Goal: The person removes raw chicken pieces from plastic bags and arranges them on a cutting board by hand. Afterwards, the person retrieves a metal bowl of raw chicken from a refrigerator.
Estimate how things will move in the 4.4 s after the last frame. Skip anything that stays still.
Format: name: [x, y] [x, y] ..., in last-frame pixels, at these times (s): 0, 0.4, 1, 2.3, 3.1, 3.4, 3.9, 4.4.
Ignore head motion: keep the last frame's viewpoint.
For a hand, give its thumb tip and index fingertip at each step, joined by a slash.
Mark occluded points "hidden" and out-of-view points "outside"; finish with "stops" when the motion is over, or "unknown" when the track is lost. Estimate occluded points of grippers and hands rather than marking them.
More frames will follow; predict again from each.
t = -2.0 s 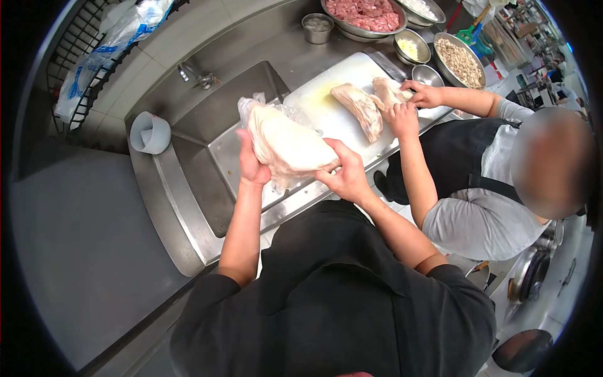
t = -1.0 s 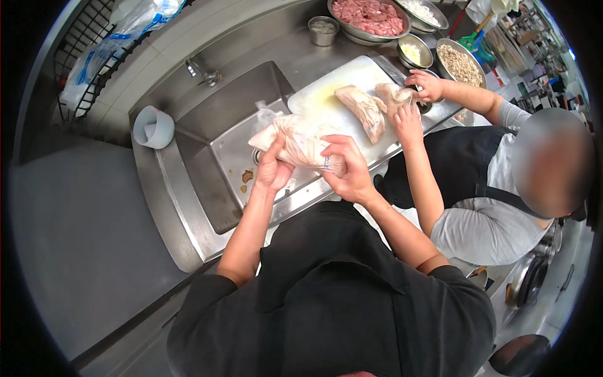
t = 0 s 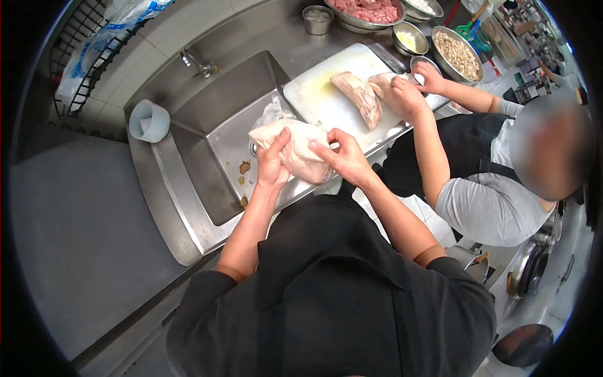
plastic bag of raw chicken: [297, 148] [301, 156] [304, 153] [318, 142] [325, 127] [338, 111] [345, 111] [345, 111]
plastic bag of raw chicken: [386, 87] [386, 87] [386, 87] [386, 87] [386, 87] [386, 87] [386, 87] [413, 94]
left hand: [285, 132]/[287, 122] [277, 132]/[294, 127] [268, 132]/[296, 125] [292, 120]/[308, 117] [323, 110]/[322, 104] [337, 115]/[328, 113] [391, 90]/[384, 88] [395, 82]/[391, 81]
right hand: [314, 147]/[320, 146] [311, 146]/[319, 153] [310, 169]/[319, 144] [328, 163]/[338, 136] [336, 128]/[342, 119] [350, 119]/[357, 112] [363, 140]/[364, 136] [400, 116]/[401, 111]

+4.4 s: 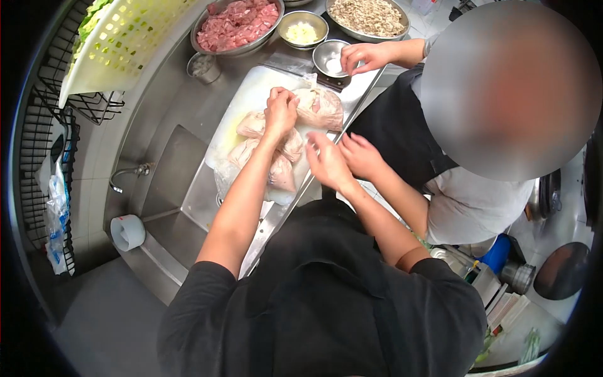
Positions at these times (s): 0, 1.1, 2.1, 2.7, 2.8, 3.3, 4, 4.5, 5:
plastic bag of raw chicken: [318, 107] [307, 88] stops
raw chicken wing piece: hidden [323, 100] [379, 223] [378, 206] [344, 167] [313, 126] [318, 134] [380, 242] [387, 242]
left hand: [297, 100]/[293, 99] [307, 111]/[304, 99] [319, 237]/[320, 244] [319, 236]/[323, 224] [318, 184]/[310, 162] [295, 135]/[290, 120] [293, 149]/[290, 132] [324, 262]/[329, 267] [321, 262]/[328, 275]
right hand: [309, 147]/[309, 139] [337, 97]/[335, 96] [438, 231]/[391, 202] [417, 232]/[384, 192] [377, 174]/[358, 144] [331, 135]/[321, 123] [330, 143]/[334, 119] [402, 255]/[419, 221] [394, 255]/[421, 229]

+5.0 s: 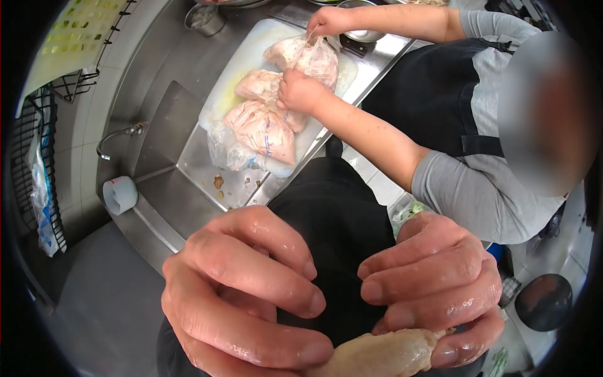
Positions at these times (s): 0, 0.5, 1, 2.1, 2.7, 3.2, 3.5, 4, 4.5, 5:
plastic bag of raw chicken: [266, 91] [266, 91] [266, 91] [266, 91] [266, 91] [266, 91] [266, 91] [229, 122] [249, 122] [260, 121]
plastic bag of raw chicken: [306, 58] [306, 58] [306, 58] [311, 65] [324, 65] [326, 64] [317, 62] stops
raw chicken wing piece: [384, 354] [366, 344] [313, 120] [314, 54] hidden hidden hidden hidden hidden hidden
left hand: [296, 363]/outside [290, 354]/outside [279, 93]/[281, 87] [302, 52]/[297, 51] [301, 59]/[304, 47] [303, 61]/[311, 42] [273, 73]/[272, 57] [262, 108]/[258, 94] [263, 105]/[262, 96] [270, 109]/[274, 105]
right hand: [391, 342]/[432, 354] [392, 328]/[409, 330] [325, 138]/[335, 120] [323, 66]/[325, 53] [349, 50]/[346, 50] [344, 62]/[348, 53] [333, 82]/[335, 75] [284, 114]/[287, 111] [283, 111]/[285, 104] [280, 112]/[287, 110]

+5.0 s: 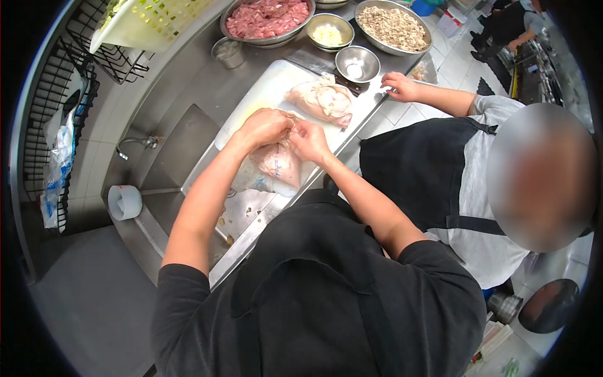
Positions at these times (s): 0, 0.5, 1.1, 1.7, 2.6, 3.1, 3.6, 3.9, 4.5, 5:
plastic bag of raw chicken: [277, 161] [277, 161] [277, 161] [277, 161] [277, 161] [277, 161] [279, 162] [259, 154] [262, 162] [262, 179]
empty clear plastic bag: [250, 176] [250, 176] [250, 176] [250, 176] [250, 176] [250, 176] [250, 176] [245, 183] [222, 183] [191, 95]
left hand: [283, 133]/[286, 130] [284, 137]/[283, 133] [287, 136]/[287, 133] [286, 118]/[284, 116] [262, 120]/[260, 121] [277, 138]/[264, 126] [273, 150]/[263, 140] [246, 160]/[232, 149] [206, 185]/[205, 182] [179, 111]/[175, 104]
right hand: [291, 138]/[296, 137] [293, 138]/[294, 131] [295, 136]/[295, 137] [297, 138]/[297, 140] [309, 140]/[314, 143] [307, 148]/[314, 147] [291, 169]/[286, 156] [276, 170]/[276, 147] [271, 185]/[270, 167] [275, 206]/[269, 191]

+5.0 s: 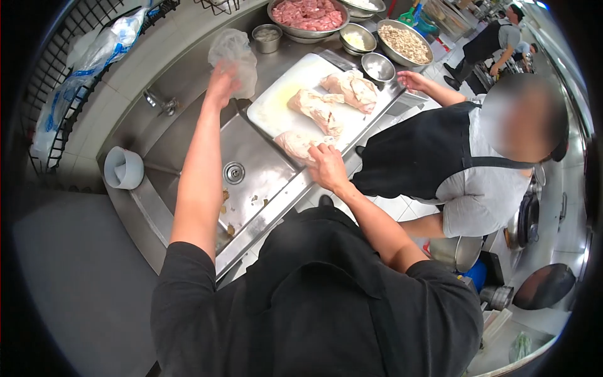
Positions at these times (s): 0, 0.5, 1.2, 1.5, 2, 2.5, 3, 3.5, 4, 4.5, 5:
plastic bag of raw chicken: [299, 146] [304, 195] [326, 307] [319, 304] [319, 266] [312, 151] [317, 135] [319, 133] [314, 120] [315, 120] [318, 125]
left hand: [233, 66]/[222, 63] [284, 192]/[296, 181] [312, 297]/[299, 279] [241, 349]/[234, 343] outside outside [243, 272]/[237, 271] [305, 129]/[288, 115] [301, 128]/[297, 116] [296, 130]/[295, 119] [306, 134]/[298, 113]
right hand: [313, 170]/[311, 153] [319, 208]/[316, 201] [332, 294]/[320, 266] [326, 285]/[298, 287] [318, 250]/[309, 236] [317, 143]/[330, 127] [320, 153]/[316, 141] [329, 164]/[318, 150] [323, 141]/[324, 130] [318, 145]/[312, 132] [317, 158]/[308, 146]

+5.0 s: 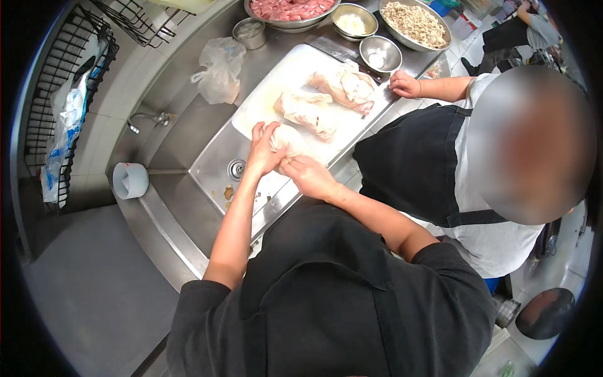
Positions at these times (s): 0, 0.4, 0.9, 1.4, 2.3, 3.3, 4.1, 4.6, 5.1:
left hand: [284, 148]/[275, 124] [275, 143]/[271, 128] [272, 138]/[271, 129] [270, 133]/[270, 127] [281, 127]/[282, 124] [263, 112]/[263, 115] [283, 135]/[271, 114] [279, 152]/[268, 126] [279, 150]/[264, 133]
right hand: [294, 176]/[282, 165] [290, 165]/[284, 150] [286, 163]/[288, 155] [305, 159]/[310, 156] [305, 160]/[296, 144] [326, 167]/[322, 165] [306, 138]/[311, 123] [311, 143]/[304, 134] [309, 155]/[298, 147]

